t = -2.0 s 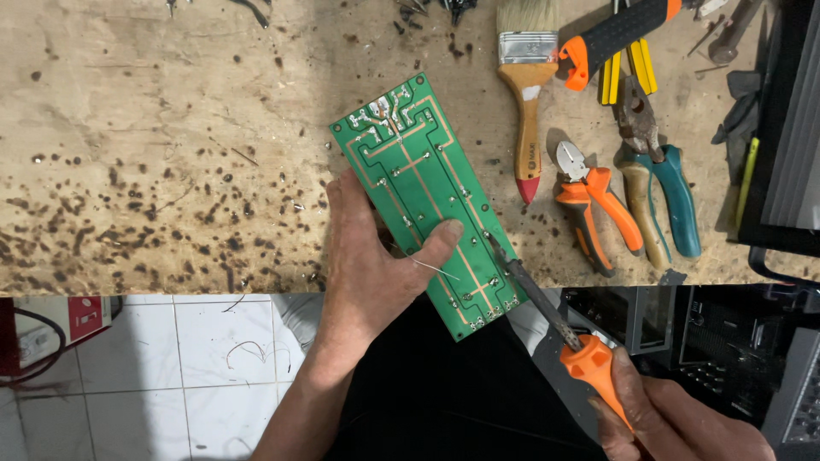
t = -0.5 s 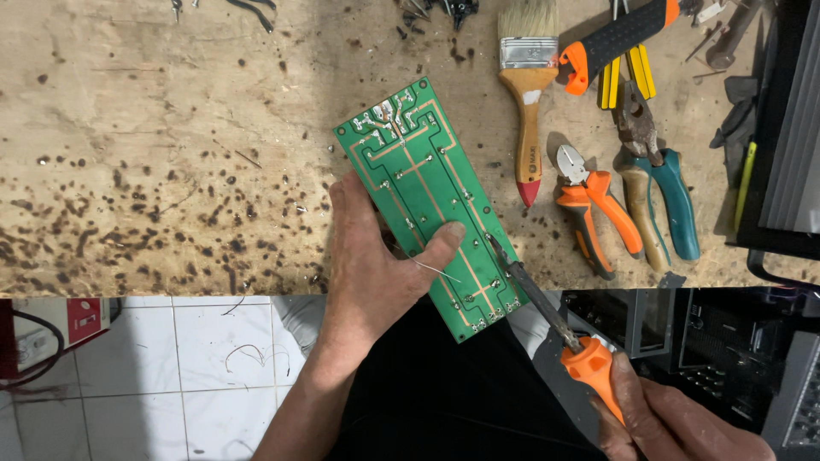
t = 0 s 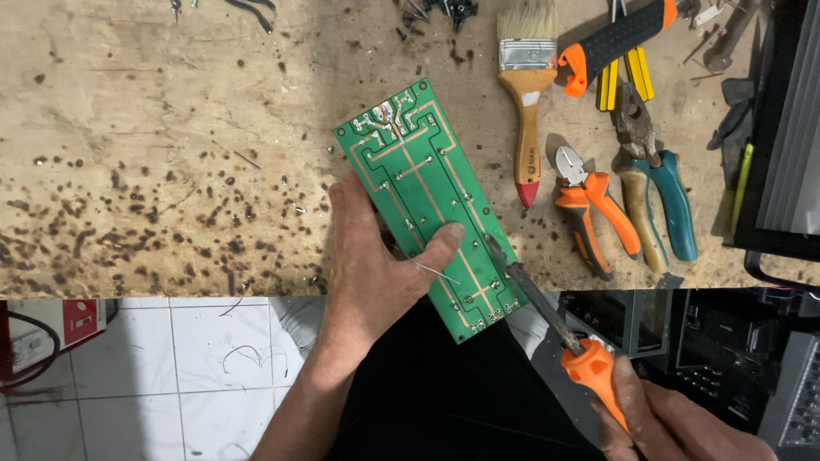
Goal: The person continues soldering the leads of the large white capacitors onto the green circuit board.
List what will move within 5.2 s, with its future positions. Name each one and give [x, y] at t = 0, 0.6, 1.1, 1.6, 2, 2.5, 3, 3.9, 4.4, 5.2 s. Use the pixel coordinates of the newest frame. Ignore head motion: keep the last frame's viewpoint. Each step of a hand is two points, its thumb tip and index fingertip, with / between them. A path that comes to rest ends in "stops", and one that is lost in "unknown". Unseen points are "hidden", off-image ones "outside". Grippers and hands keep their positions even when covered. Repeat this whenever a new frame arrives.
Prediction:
orange-handled soldering iron: [586, 360] [588, 365] [575, 361] [580, 361] [589, 364] [605, 360] [518, 382] [551, 384] [548, 371] [549, 372]
thin solder wire: [432, 269] [427, 269] [426, 269] [423, 266] [423, 267] [450, 352] [473, 427] [379, 321] [378, 304] [379, 307]
left hand: [451, 231]/[388, 173] [449, 232]/[380, 173] [448, 231]/[379, 175] [453, 230]/[375, 170] [448, 234]/[373, 164] [381, 339]/[399, 308] [449, 392]/[445, 362] [358, 336]/[361, 332] [360, 325]/[352, 320] [358, 327]/[356, 322]
right hand: [612, 422]/[618, 358] [612, 434]/[619, 351] [606, 414]/[608, 356] [609, 414]/[607, 348] [614, 399]/[614, 356] [594, 401]/[594, 388] [477, 453]/[496, 399] [563, 431]/[573, 379] [556, 413]/[564, 360] [556, 415]/[573, 371]

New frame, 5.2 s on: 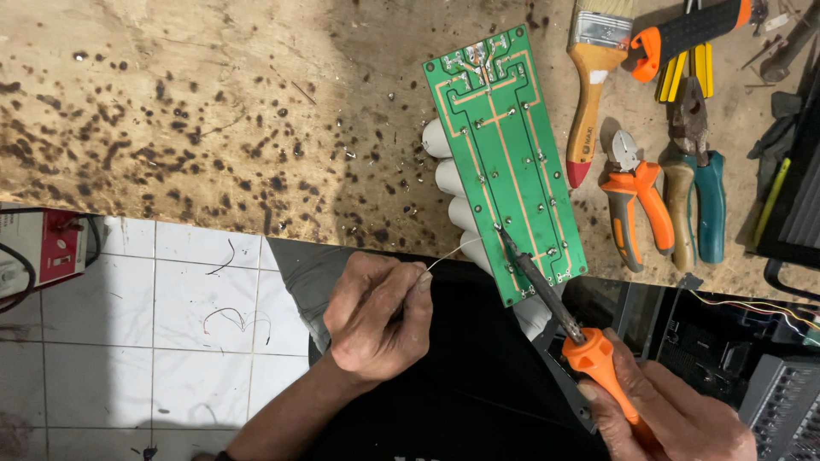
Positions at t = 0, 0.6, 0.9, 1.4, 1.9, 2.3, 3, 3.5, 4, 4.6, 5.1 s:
thin solder wire: [445, 256] [446, 251] [449, 252] [455, 258] [461, 260] [460, 256] stops
left hand: [421, 274]/[419, 269] [421, 271]/[418, 267] [426, 272]/[423, 267] [432, 271]/[430, 274] [439, 270]/[437, 271] stops
right hand: [590, 390]/[611, 349] [588, 390]/[611, 344] [587, 389]/[611, 342] [592, 393]/[613, 344] [604, 392]/[613, 349] [600, 394]/[614, 352] [599, 389]/[615, 344] [604, 392]/[615, 348] [605, 391]/[615, 343] [607, 388]/[618, 344] [611, 393]/[617, 340]

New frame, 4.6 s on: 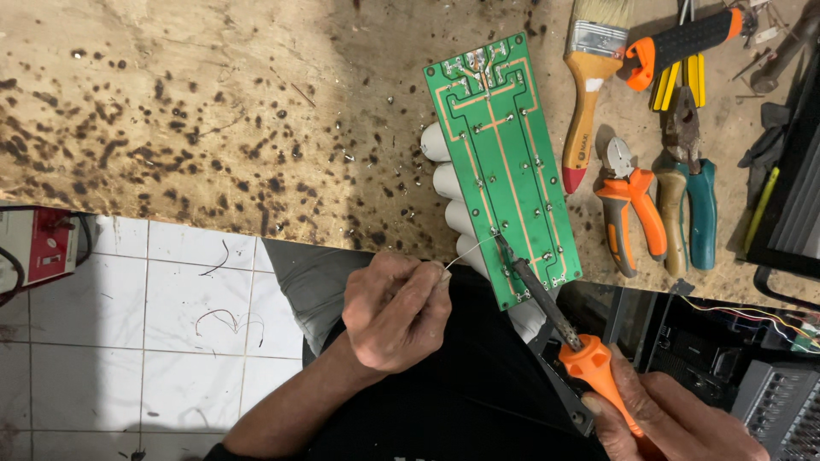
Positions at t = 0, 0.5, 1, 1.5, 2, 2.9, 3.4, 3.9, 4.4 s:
orange-handled soldering iron: [583, 355] [583, 356] [583, 355] [582, 352] [582, 353] [585, 349] [585, 347] [599, 339] [596, 342]
thin solder wire: [461, 255] [462, 255] [463, 254] [464, 254] [463, 252] [465, 261] [465, 247] [464, 237] [437, 201]
left hand: [438, 266]/[437, 267] [441, 268]/[439, 268] [442, 266]/[441, 264] [443, 267]/[443, 263] [441, 267]/[440, 264] [450, 275]/[446, 272] [450, 261]/[446, 255] [450, 242]/[445, 239] [439, 222]/[428, 194]
right hand: [603, 391]/[615, 348] [607, 396]/[614, 344] [603, 392]/[613, 346] [600, 395]/[609, 351] [603, 389]/[610, 348] [602, 389]/[617, 352] [603, 380]/[618, 341] [616, 390]/[620, 327] [613, 386]/[625, 340]

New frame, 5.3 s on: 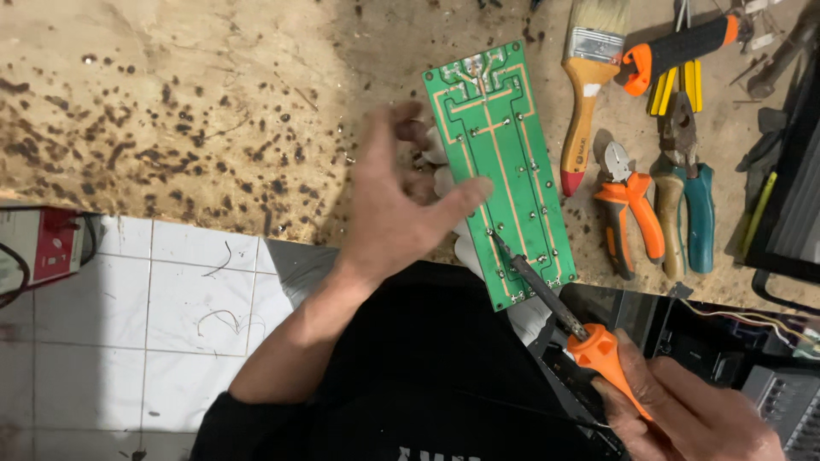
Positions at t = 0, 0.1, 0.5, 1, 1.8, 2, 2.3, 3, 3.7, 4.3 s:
green circuit board with white capacitors: [501, 174] [504, 176] [502, 173] [500, 174] [500, 176] [503, 177] [502, 175] [503, 199] [523, 201] [546, 233]
orange-handled soldering iron: [591, 344] [592, 345] [593, 346] [596, 355] [607, 358] [617, 360] [641, 346] [652, 261] [696, 230] [726, 116]
thin solder wire: [455, 168] [458, 164] hidden hidden hidden hidden hidden hidden hidden [459, 393]
left hand: [487, 181]/[431, 115] [492, 187]/[445, 124] [486, 199]/[451, 120] [482, 195]/[459, 114] [481, 195]/[466, 122] [484, 197]/[467, 120] [487, 196]/[464, 126] [472, 238]/[442, 181] [423, 139]/[440, 139] [482, 324]/[484, 311]
right hand: [609, 384]/[619, 344] [620, 377]/[625, 341] [615, 371]/[624, 333] [636, 396]/[627, 338] [633, 396]/[634, 341] [648, 382]/[647, 440] [649, 375]/[645, 379] [582, 288]/[612, 280] [626, 248]/[647, 254] [637, 147]/[664, 144]

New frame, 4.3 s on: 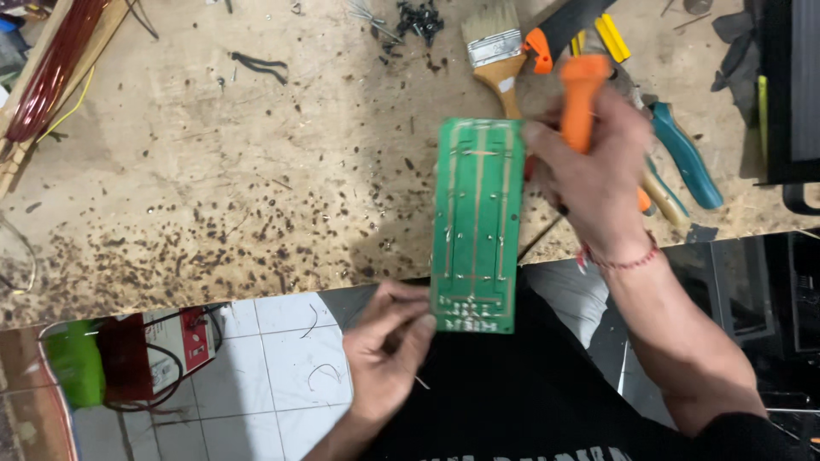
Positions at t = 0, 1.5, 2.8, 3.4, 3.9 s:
orange-handled soldering iron: [584, 72] [593, 279] [595, 298] [587, 295] [591, 302]
thin solder wire: [422, 382] [540, 338] [461, 215] [464, 206] [462, 202]
left hand: [430, 320]/[433, 308] [515, 346]/[512, 343] [447, 234]/[442, 231] [448, 219]/[447, 219] [450, 223]/[449, 212]
right hand: [525, 126]/[544, 116] [545, 344]/[550, 305] [615, 343]/[614, 296] [603, 340]/[610, 294] [606, 345]/[617, 303]

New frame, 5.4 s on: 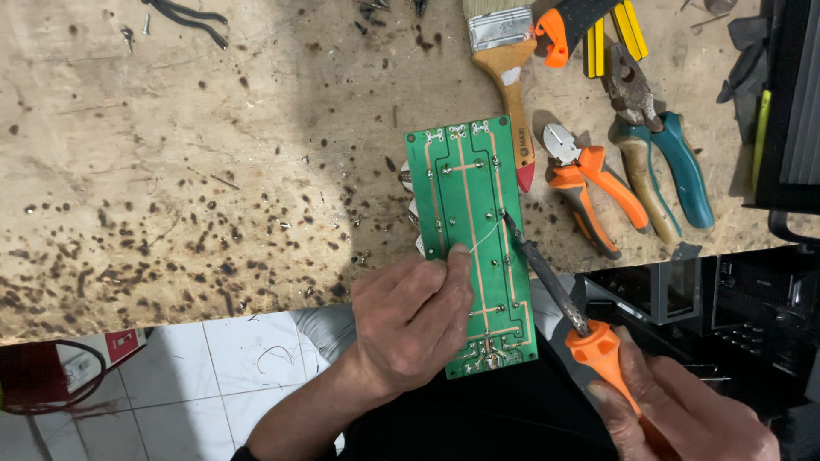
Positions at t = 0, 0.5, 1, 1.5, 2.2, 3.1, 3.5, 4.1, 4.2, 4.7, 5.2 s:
thin solder wire: [482, 239] [488, 236] [493, 232] [493, 232] [494, 276] [497, 290] [500, 289] [504, 309] stops
left hand: [460, 262]/[469, 255] [468, 253]/[473, 257] [473, 242]/[476, 258] [468, 241]/[476, 258] [458, 276]/[472, 262] [473, 291]/[485, 254] [483, 275]/[480, 242] [485, 271]/[485, 252] [489, 269]/[486, 254] [483, 272]/[486, 258] [482, 272]/[487, 258]
right hand: [606, 392]/[618, 339] [596, 388]/[612, 347] [588, 394]/[614, 356] [584, 401]/[611, 361] [582, 400]/[611, 356] [591, 394]/[617, 355] [599, 391]/[622, 359] [597, 393]/[619, 351] [593, 392]/[613, 373] [606, 393]/[618, 358] [619, 398]/[626, 359]

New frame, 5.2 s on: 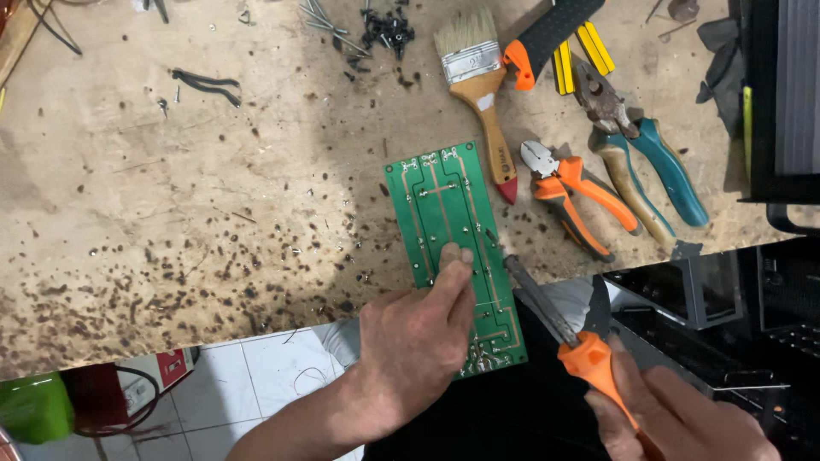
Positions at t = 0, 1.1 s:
orange-handled soldering iron: [583, 355] [623, 330]
left hand: [463, 280]/[466, 267] [435, 346]/[438, 317]
right hand: [608, 395]/[614, 356] [598, 372]/[588, 369]

